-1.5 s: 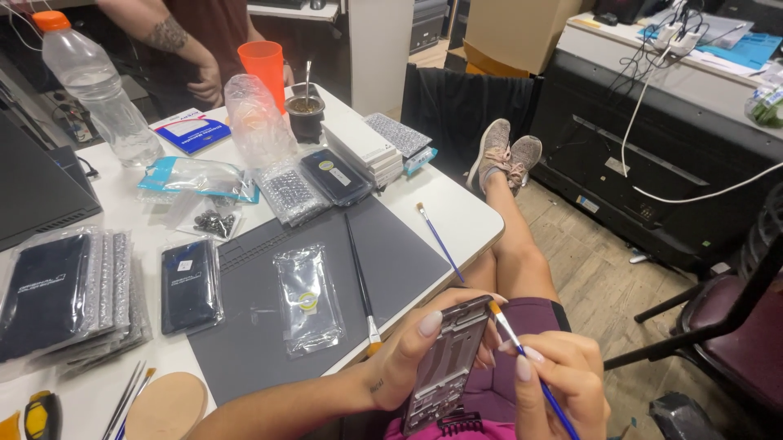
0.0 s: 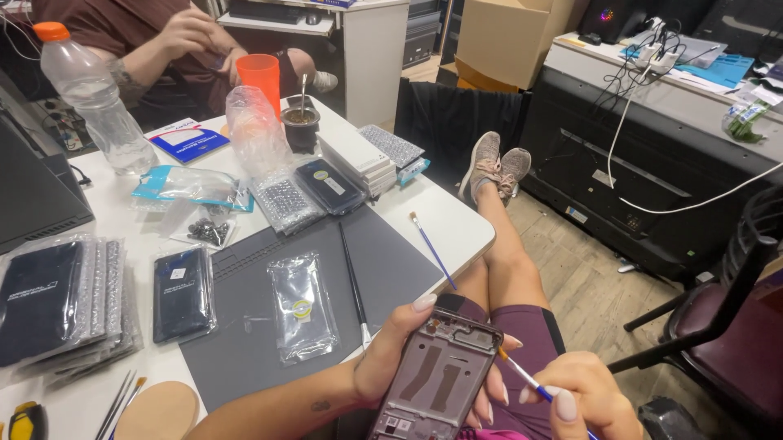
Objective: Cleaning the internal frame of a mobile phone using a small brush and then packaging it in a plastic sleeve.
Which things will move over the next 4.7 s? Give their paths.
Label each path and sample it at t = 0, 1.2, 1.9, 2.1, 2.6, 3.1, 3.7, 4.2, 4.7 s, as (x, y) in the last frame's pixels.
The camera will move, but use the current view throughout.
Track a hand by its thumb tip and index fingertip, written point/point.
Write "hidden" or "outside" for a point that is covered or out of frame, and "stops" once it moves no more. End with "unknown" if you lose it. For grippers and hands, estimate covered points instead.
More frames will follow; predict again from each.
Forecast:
gray phone internal frame: (436, 381) (433, 381) (432, 387) (428, 384) (434, 377) (428, 385) (432, 376) (412, 376) (427, 375)
small blue-handled brush: (546, 395) (498, 385) (477, 392) (486, 394) (489, 389) (529, 363) (528, 362) (496, 392) (446, 410)
left hand: (436, 297)/(519, 351) (442, 308)/(503, 334) (437, 308)/(499, 342) (442, 311)/(496, 347) (455, 321)/(478, 369) (457, 326)/(480, 360) (453, 314)/(476, 357) (423, 283)/(470, 371) (435, 284)/(497, 332)
right hand: (564, 389)/(533, 401) (492, 379)/(494, 388) (468, 390)/(474, 395) (479, 387)/(483, 396) (486, 383)/(490, 397) (531, 360)/(513, 365) (532, 369)/(521, 377) (492, 408)/(478, 387) (436, 417)/(436, 403)

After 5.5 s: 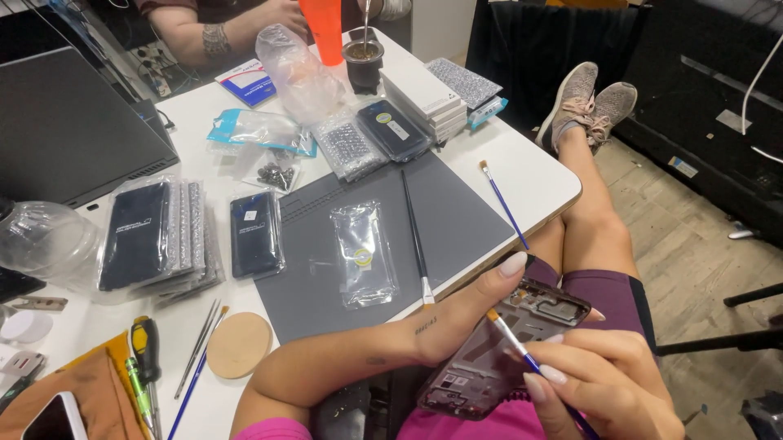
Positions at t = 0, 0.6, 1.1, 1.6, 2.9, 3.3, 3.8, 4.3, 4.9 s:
gray phone internal frame: (504, 350) (499, 342) (499, 340) (499, 342) (498, 345) (495, 340) (497, 337) (495, 332) (493, 316)
small blue-handled brush: (540, 372) (549, 370) (540, 374) (564, 352) (574, 353) (557, 366) (518, 384) (494, 403) (488, 397)
left hand: (527, 257)/(585, 312) (521, 251)/(567, 330) (515, 246)/(554, 344) (509, 244)/(580, 306) (517, 248)/(584, 314) (516, 242)/(549, 350) (509, 243)/(577, 309) (501, 233)/(577, 295) (482, 212)/(560, 268)
right hand: (530, 369)/(547, 386) (547, 365)/(553, 380) (534, 368)/(548, 394) (556, 344)/(568, 365) (569, 341)/(587, 374) (552, 360)/(563, 372) (515, 390)/(523, 406) (488, 414)/(500, 420) (471, 393)/(507, 419)

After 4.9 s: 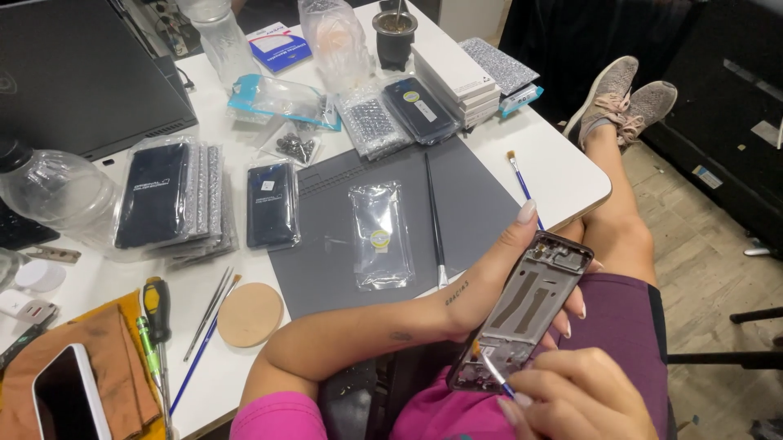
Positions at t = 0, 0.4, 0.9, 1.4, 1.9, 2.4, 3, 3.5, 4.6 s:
gray phone internal frame: (522, 313) (520, 305) (518, 302) (518, 297) (511, 289) (491, 271) (473, 278) (473, 282) (491, 298)
small blue-handled brush: (513, 396) (494, 407) (511, 392) (492, 406) (514, 399) (556, 403) (525, 406) (600, 389) (615, 384)
left hand: (524, 204)/(599, 271) (525, 200)/(596, 267) (523, 194)/(590, 259) (519, 194)/(586, 256) (507, 177)/(583, 243) (407, 190)/(554, 182) (361, 239)/(524, 188) (370, 214)/(533, 188) (437, 178)/(573, 215)
right hand: (496, 390)/(531, 420) (481, 410)/(515, 433) (502, 388)/(517, 414) (491, 410)/(523, 433) (512, 399)/(544, 412) (551, 410)/(547, 405) (516, 412)/(555, 425) (588, 383)/(592, 389) (582, 362)/(594, 367)

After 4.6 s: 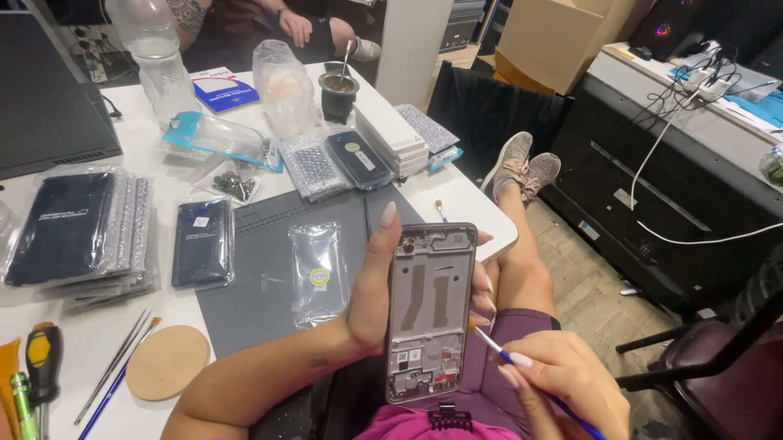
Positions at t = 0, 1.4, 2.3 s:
gray phone internal frame: (431, 313) (437, 321) (440, 331)
small blue-handled brush: (529, 378) (509, 399) (516, 389)
left hand: (386, 209)/(492, 243) (403, 213)/(504, 260) (413, 224)/(508, 272)
right hand: (504, 363)/(513, 366) (494, 399)/(512, 400) (509, 382)/(523, 395)

